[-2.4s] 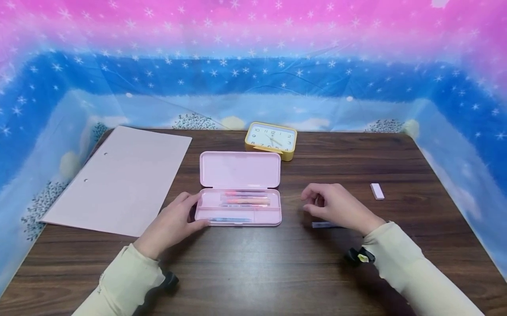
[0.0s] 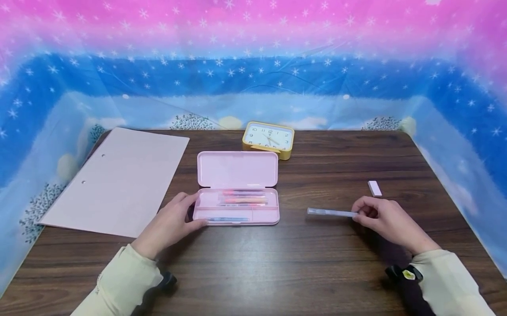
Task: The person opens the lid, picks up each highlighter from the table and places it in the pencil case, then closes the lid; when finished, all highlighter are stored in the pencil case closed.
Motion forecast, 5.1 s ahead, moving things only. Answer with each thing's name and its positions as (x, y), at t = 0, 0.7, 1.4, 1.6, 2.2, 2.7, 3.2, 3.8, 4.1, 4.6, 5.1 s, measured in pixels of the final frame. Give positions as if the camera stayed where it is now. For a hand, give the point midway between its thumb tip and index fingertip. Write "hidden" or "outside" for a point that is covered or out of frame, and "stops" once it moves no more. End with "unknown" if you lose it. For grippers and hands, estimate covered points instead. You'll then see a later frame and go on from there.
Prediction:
pink pencil case with hinged lid: (237, 188) (237, 188) (237, 188) (237, 188) (237, 188) (237, 188) (237, 188) (237, 188) (237, 189) (236, 196) (235, 203)
gray highlighter: (333, 212) (284, 199) (237, 207) (232, 212) (225, 214) stops
left hand: (202, 205) (202, 206) (202, 206) (202, 206) (201, 206) (202, 206) (202, 206) (201, 206) (201, 206) (200, 205) (190, 191)
right hand: (343, 213) (296, 198) (254, 205) (248, 207) (240, 211) (248, 197) (262, 170) (271, 160) (271, 160) (272, 168) (272, 181)

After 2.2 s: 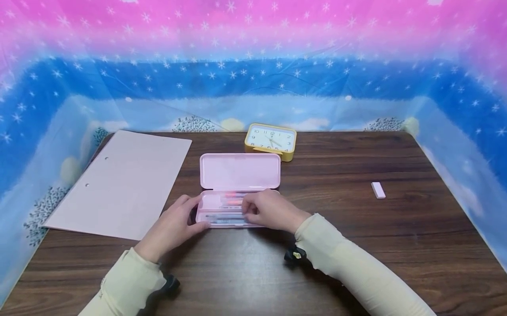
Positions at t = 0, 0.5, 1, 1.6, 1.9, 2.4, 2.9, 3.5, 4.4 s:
pink pencil case with hinged lid: (240, 190) (240, 190) (240, 190) (240, 190) (240, 191) (239, 197) (238, 204) stops
left hand: (204, 208) (204, 208) (205, 208) (204, 209) (204, 208) (203, 207) (193, 193) (195, 208) (198, 213)
right hand: (242, 213) (251, 199) (264, 171) (273, 161) (274, 161) (274, 169) (275, 182) (273, 201) (271, 207)

